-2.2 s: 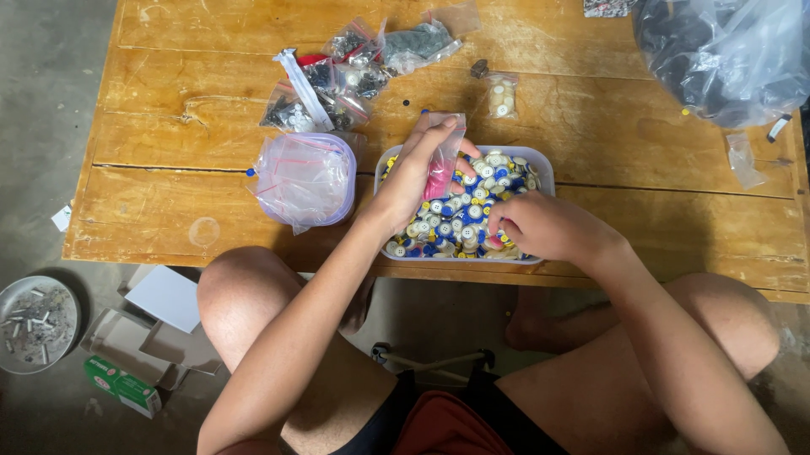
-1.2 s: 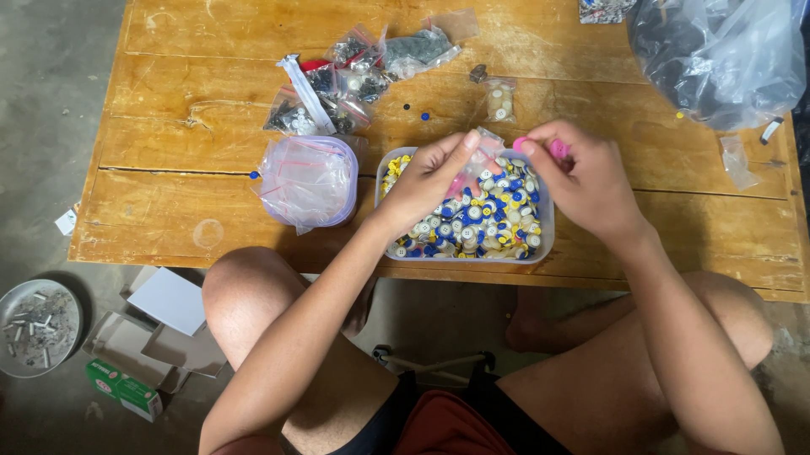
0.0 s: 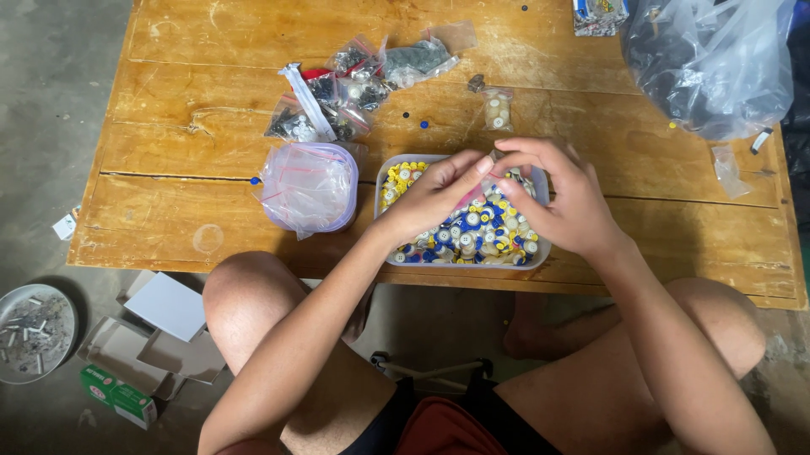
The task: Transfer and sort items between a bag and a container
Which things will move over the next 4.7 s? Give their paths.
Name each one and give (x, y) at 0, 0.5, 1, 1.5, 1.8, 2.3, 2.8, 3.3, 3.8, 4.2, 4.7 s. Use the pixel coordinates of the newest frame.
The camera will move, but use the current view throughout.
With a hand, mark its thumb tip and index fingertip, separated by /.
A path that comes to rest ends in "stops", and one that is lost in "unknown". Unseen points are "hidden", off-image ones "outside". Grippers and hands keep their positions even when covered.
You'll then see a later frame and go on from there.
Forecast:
small zip bag of pink buttons: (481, 181) (499, 174) (494, 148) (464, 156) (437, 136) (426, 134) (427, 138) (432, 142) (434, 143) (437, 145) (441, 144)
pink button: hidden hidden hidden hidden hidden hidden hidden (434, 200) (431, 203) (440, 202) (468, 160)
left hand: (485, 167)/(500, 163) (483, 188)/(498, 168) (488, 161)/(484, 138) (470, 155)/(470, 158) (427, 112)/(454, 118) (412, 107)/(435, 101) (413, 109)/(438, 107) (421, 112)/(447, 114) (425, 112)/(450, 112) (431, 114)/(455, 118) (428, 113)/(458, 114)
right hand: (503, 179)/(497, 142) (516, 162)/(524, 144) (526, 156)/(548, 109) (517, 152)/(526, 125) (449, 213)/(432, 199) (448, 209)/(444, 203) (431, 220)/(419, 211) (423, 218)/(420, 216) (440, 212)/(438, 203) (445, 208)/(441, 205) (470, 172)/(467, 160)

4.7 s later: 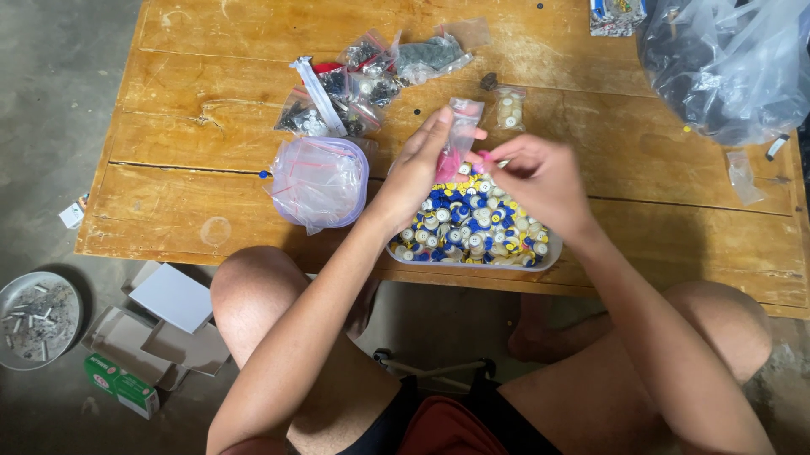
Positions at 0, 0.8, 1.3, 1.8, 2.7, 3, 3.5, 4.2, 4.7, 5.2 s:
small zip bag of pink buttons: (458, 140) (488, 161) (479, 172) (476, 142) (439, 126) (449, 138) (446, 136) (446, 139) (457, 145) (484, 175)
pink button: (483, 158) (509, 140) (491, 169) hidden hidden hidden hidden hidden hidden hidden
left hand: (448, 109)/(476, 111) (501, 150)/(510, 137) (485, 138)/(504, 144) (477, 130)/(488, 125) (450, 113)/(447, 92) (469, 124)/(467, 114) (462, 119)/(457, 110) (438, 103)/(466, 108) (442, 105)/(483, 125) (503, 151)/(515, 153)
right hand: (486, 170)/(483, 157) (517, 150)/(517, 144) (508, 159)/(502, 154) (536, 135)/(530, 120) (431, 204)/(422, 183) (447, 201)/(448, 188) (443, 194)/(440, 188) (453, 194)/(450, 189) (497, 152)/(485, 144) (516, 148)/(502, 143)

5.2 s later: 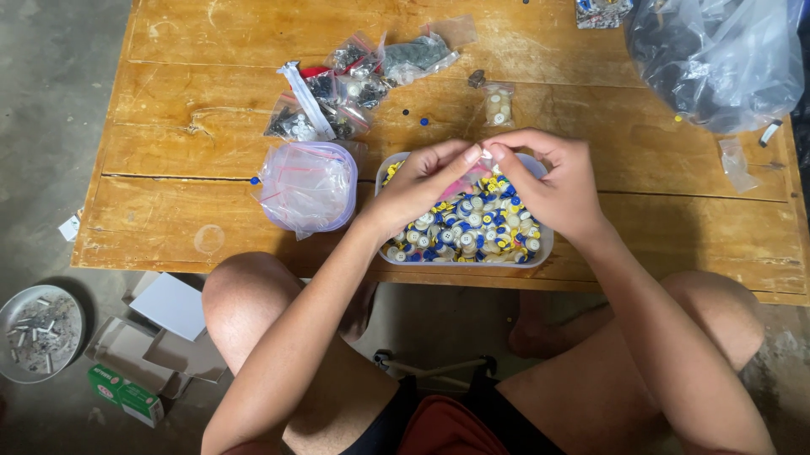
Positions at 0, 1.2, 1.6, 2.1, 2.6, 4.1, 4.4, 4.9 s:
small zip bag of pink buttons: (467, 173) (432, 130) (434, 132) (434, 131) (438, 134) (468, 175) stops
left hand: (484, 149)/(498, 150) (432, 139)/(441, 124) (434, 142)/(441, 129) (435, 140)/(440, 129) (439, 139)/(445, 129) (472, 145)/(490, 144) (476, 150)/(495, 150) (477, 152)/(496, 155)
right hand: (497, 145)/(483, 141) (425, 258)/(417, 251) (424, 258)/(414, 253) (434, 226)/(432, 226) (424, 252)/(418, 249) (494, 155)/(487, 161) (479, 173)/(478, 178) (475, 182)/(468, 186)

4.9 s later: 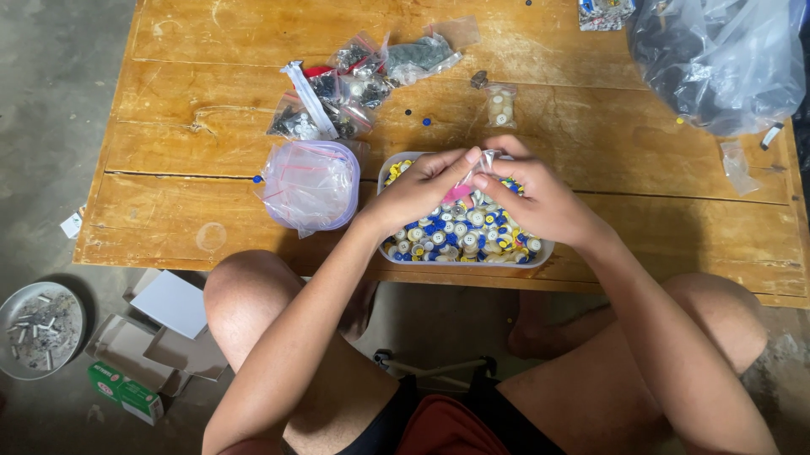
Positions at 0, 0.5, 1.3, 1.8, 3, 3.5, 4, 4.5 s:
small zip bag of pink buttons: (466, 178) (456, 145) (431, 132) (440, 138) (447, 149) (470, 177) (466, 186) (468, 167)
left hand: (477, 151)/(495, 154) (457, 126)/(475, 118) (449, 130)/(446, 111) (452, 132)/(453, 113) (433, 122)/(456, 125) (480, 151)/(502, 147) (487, 168)/(493, 159) (481, 168)/(486, 161)
right hand: (474, 181)/(468, 185) (525, 126)/(514, 121) (486, 192)/(459, 178) (502, 224)/(503, 232) (503, 217)/(497, 209) (512, 150)/(507, 136) (495, 176)/(487, 149) (511, 149)/(511, 121)

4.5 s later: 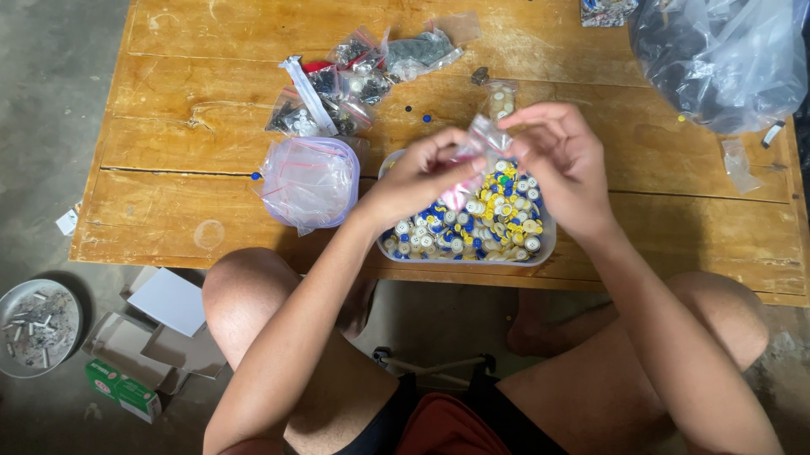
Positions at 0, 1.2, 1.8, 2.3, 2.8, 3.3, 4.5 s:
small zip bag of pink buttons: (471, 162) (427, 128) (427, 131) (430, 133) (430, 133) (436, 133) (438, 136)
left hand: (484, 163)/(489, 157) (430, 110)/(436, 103) (432, 115)/(438, 106) (435, 116)/(441, 108) (436, 118)/(443, 109) (439, 115)/(447, 99) (436, 119)/(448, 106)
right hand: (514, 144)/(514, 116) (418, 228)/(405, 211) (458, 205)/(446, 194) (469, 205)/(470, 194) (453, 202)/(446, 198) (446, 214)/(442, 201) (444, 198)/(438, 194)

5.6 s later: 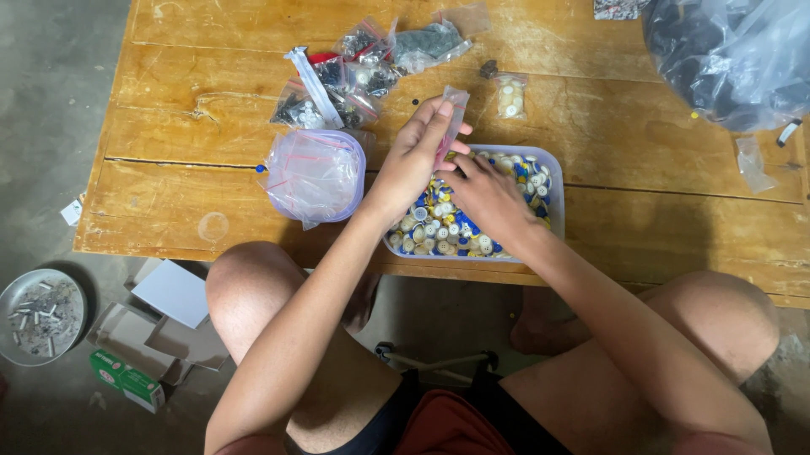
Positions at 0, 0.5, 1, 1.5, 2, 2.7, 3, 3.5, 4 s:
right hand: (457, 194)/(441, 171) (459, 208)/(447, 182) (445, 233)/(437, 210) (488, 211)/(480, 196) (515, 191)/(532, 179) (471, 199)/(445, 174) (546, 194)/(541, 185) (516, 197)/(512, 181) (514, 189)/(509, 184)

